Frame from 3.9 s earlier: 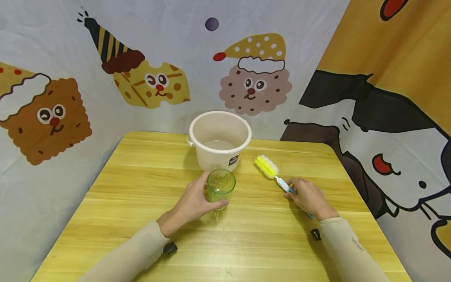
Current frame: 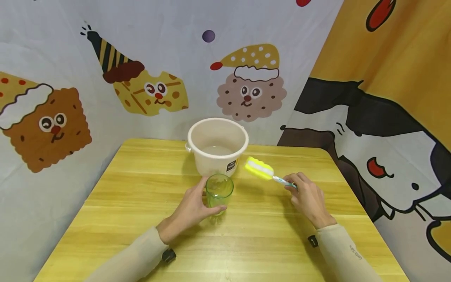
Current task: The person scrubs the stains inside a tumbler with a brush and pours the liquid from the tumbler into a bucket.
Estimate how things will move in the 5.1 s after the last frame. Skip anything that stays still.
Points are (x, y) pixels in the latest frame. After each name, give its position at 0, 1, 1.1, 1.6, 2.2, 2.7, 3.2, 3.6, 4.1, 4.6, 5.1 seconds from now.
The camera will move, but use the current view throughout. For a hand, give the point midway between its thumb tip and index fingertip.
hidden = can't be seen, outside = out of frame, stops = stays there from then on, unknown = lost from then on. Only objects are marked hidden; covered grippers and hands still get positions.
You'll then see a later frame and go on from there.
yellow sponge brush with blue handle: (278, 180) (276, 180) (275, 180) (273, 179) (271, 179) (269, 180) (268, 178) (266, 177) (263, 175) (260, 172) (255, 170)
right hand: (287, 184) (283, 183) (283, 183) (280, 182) (278, 181) (277, 181) (276, 180) (276, 176) (272, 173) (275, 169) (271, 165)

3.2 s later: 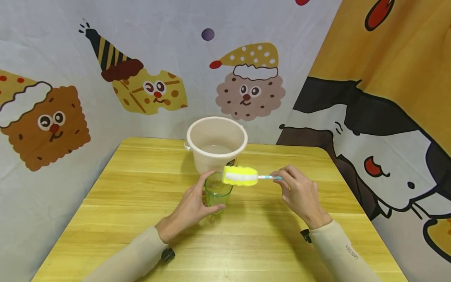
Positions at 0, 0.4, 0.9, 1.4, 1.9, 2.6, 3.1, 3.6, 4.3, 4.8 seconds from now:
yellow sponge brush with blue handle: (266, 177) (265, 176) (262, 173) (259, 171) (254, 169) (247, 167) (240, 166) (235, 167) (228, 170) (224, 173)
right hand: (275, 179) (275, 175) (270, 172) (273, 168) (269, 164) (258, 160) (247, 158) (241, 158) (235, 163) (229, 168)

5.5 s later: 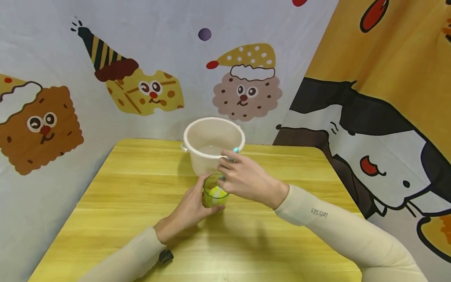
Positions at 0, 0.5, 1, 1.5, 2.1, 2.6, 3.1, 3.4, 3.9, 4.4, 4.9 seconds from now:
yellow sponge brush with blue handle: (223, 179) (218, 180) (220, 182) (221, 181) (223, 179) (222, 174) (222, 173) (222, 174) (220, 172) (221, 170) (225, 170)
right hand: (227, 177) (221, 179) (224, 179) (224, 178) (225, 175) (226, 169) (224, 170) (224, 171) (223, 169) (223, 168) (227, 169)

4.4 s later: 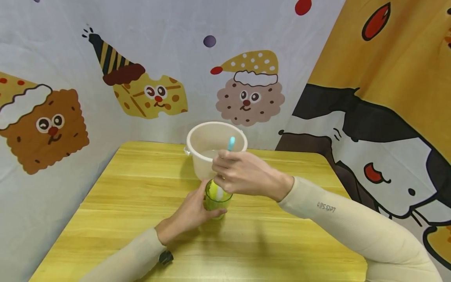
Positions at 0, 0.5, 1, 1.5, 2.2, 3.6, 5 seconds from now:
yellow sponge brush with blue handle: (223, 173) (227, 173) (228, 173) (230, 173) (232, 172) (227, 173) (223, 172)

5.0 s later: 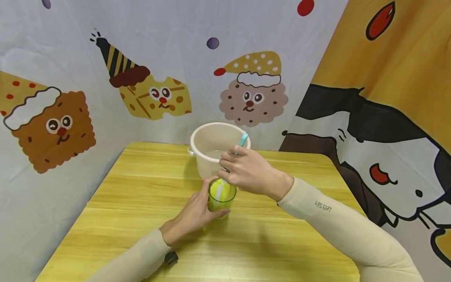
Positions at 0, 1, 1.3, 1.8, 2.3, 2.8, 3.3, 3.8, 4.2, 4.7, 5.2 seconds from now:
yellow sponge brush with blue handle: (226, 172) (225, 172) (227, 172) (230, 173) (232, 174) (233, 176) (234, 178) (233, 181) (231, 182) (227, 180) (223, 178)
right hand: (230, 170) (228, 170) (230, 170) (234, 170) (235, 172) (237, 175) (237, 176) (240, 178) (237, 180) (229, 179) (223, 175)

